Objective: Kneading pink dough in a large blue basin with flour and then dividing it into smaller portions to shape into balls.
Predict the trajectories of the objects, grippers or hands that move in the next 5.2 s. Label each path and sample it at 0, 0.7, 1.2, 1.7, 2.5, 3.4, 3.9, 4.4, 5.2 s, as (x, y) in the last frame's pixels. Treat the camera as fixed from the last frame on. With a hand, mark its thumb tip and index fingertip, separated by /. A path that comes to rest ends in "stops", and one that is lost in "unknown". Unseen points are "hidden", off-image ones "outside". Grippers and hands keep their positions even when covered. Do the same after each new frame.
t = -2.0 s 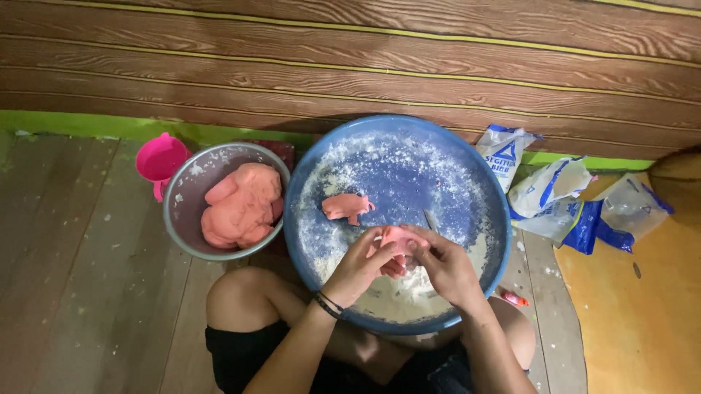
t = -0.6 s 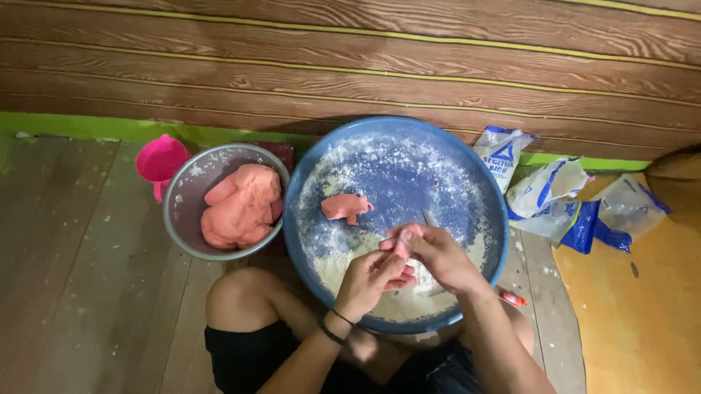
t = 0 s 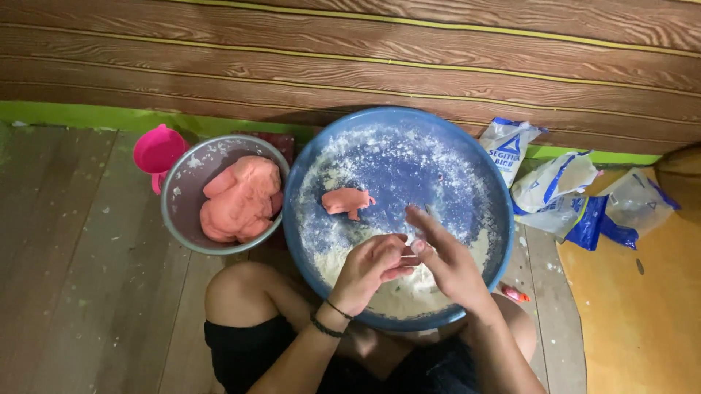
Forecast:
small pink dough ball: (391, 252) (388, 252) (320, 256) (371, 237) (397, 241) (392, 239) (388, 252) (385, 245) (396, 228)
oblong pink dough piece: (346, 201) (346, 201) (343, 206) (349, 217) (362, 216) stops
left hand: (398, 248)/(405, 242) (383, 251)/(382, 247) (315, 266)/(320, 245) (376, 244)/(374, 235) (395, 250)/(401, 250) (397, 249)/(387, 246) (385, 230)/(387, 239) (382, 236)/(382, 228) (391, 240)/(387, 235)
right hand: (411, 246)/(404, 219) (401, 240)/(384, 235) (353, 216)/(344, 193) (378, 231)/(370, 206) (404, 219)/(392, 229) (393, 230)/(384, 242) (387, 263)/(383, 216) (391, 247)/(386, 229) (408, 242)/(407, 234)

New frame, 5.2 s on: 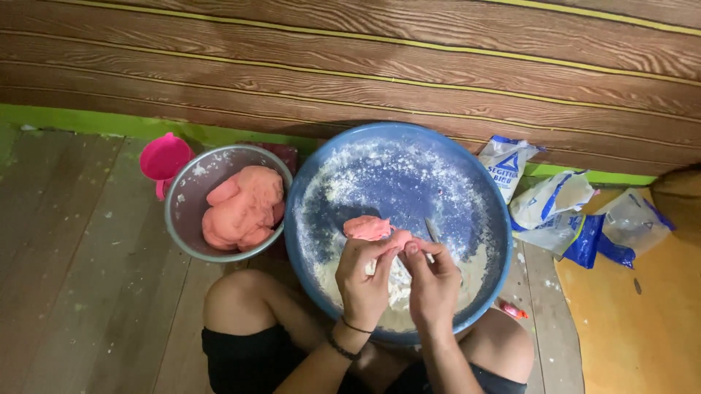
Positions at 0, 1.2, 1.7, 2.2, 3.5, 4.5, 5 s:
small pink dough ball: (400, 240) (398, 257) (397, 249) (398, 261) hidden (367, 252) hidden
left hand: (396, 252)/(391, 246) (395, 248)/(399, 250) (397, 246)/(397, 243) (387, 248)/(394, 252) (388, 281)/(409, 253) (364, 223)/(372, 230) (391, 269)/(400, 245)
right hand: (412, 254)/(411, 246) (408, 259)/(404, 244) (414, 254)/(415, 236) (418, 268)/(409, 254) (384, 265)/(395, 209) (433, 258)/(432, 212) (386, 283)/(384, 227)

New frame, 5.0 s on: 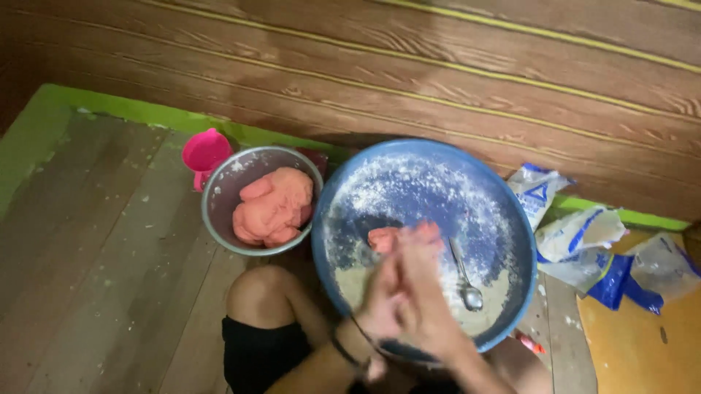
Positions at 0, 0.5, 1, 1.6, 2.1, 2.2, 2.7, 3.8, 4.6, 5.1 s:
left hand: (410, 276)/(420, 254) (400, 292)/(418, 260) (414, 247)/(428, 228) (418, 267)/(437, 268) (416, 253)/(441, 235) (406, 241)/(435, 224) (408, 260)/(431, 239) (403, 263)/(430, 248) (418, 273)/(440, 249) (402, 284)/(420, 270)
right hand: (405, 286)/(409, 232) (397, 297)/(408, 243) (431, 262)/(433, 209) (439, 250)/(450, 208) (428, 278)/(428, 216) (400, 304)/(408, 228) (429, 302)/(442, 245) (420, 283)/(432, 230) (428, 277)/(434, 226) (403, 290)/(416, 241)

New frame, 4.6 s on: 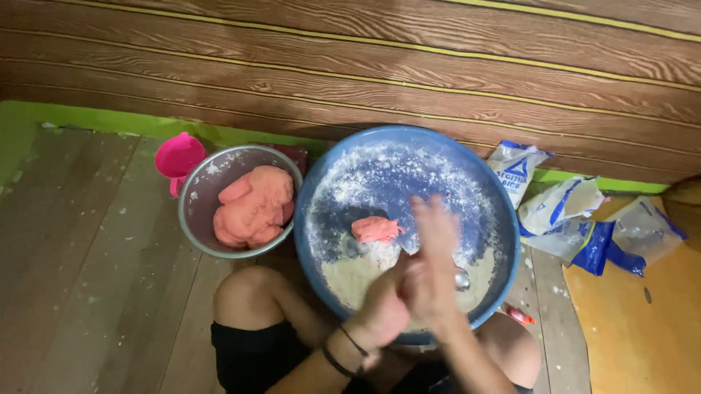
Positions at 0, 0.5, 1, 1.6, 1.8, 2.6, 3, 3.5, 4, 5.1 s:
left hand: (401, 260)/(422, 233) (387, 271)/(404, 255) (402, 258)/(419, 223) (406, 278)/(419, 264) (358, 234)/(398, 220) (350, 229)/(368, 214) (321, 211)/(338, 208) (351, 251)/(374, 227) (382, 256)/(404, 247) (381, 295)/(400, 249)
right hand: (410, 263)/(412, 210) (387, 278)/(395, 228) (427, 257)/(424, 205) (395, 264)/(400, 214) (380, 265)/(380, 223) (334, 280)/(333, 237) (367, 215)/(357, 212) (355, 230)/(357, 190) (382, 280)/(379, 231) (371, 301)/(376, 257)

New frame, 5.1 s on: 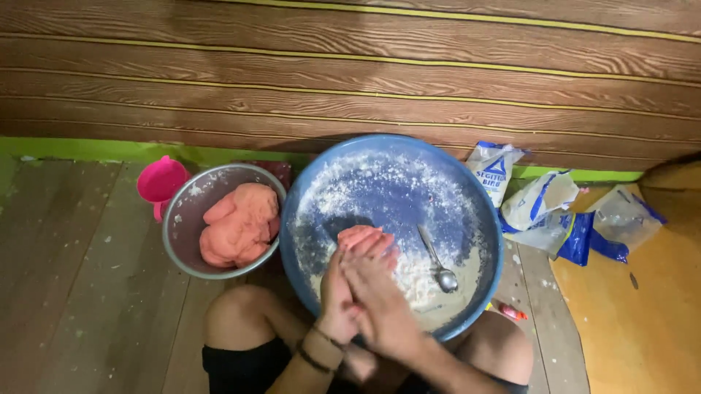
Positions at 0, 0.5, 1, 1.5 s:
left hand: (358, 299)/(375, 253) (358, 267)/(382, 249) (375, 287)/(398, 280) (388, 278)/(412, 283)
right hand: (347, 305)/(349, 261) (350, 321)/(348, 266) (365, 291)/(368, 251) (389, 301)/(391, 258)

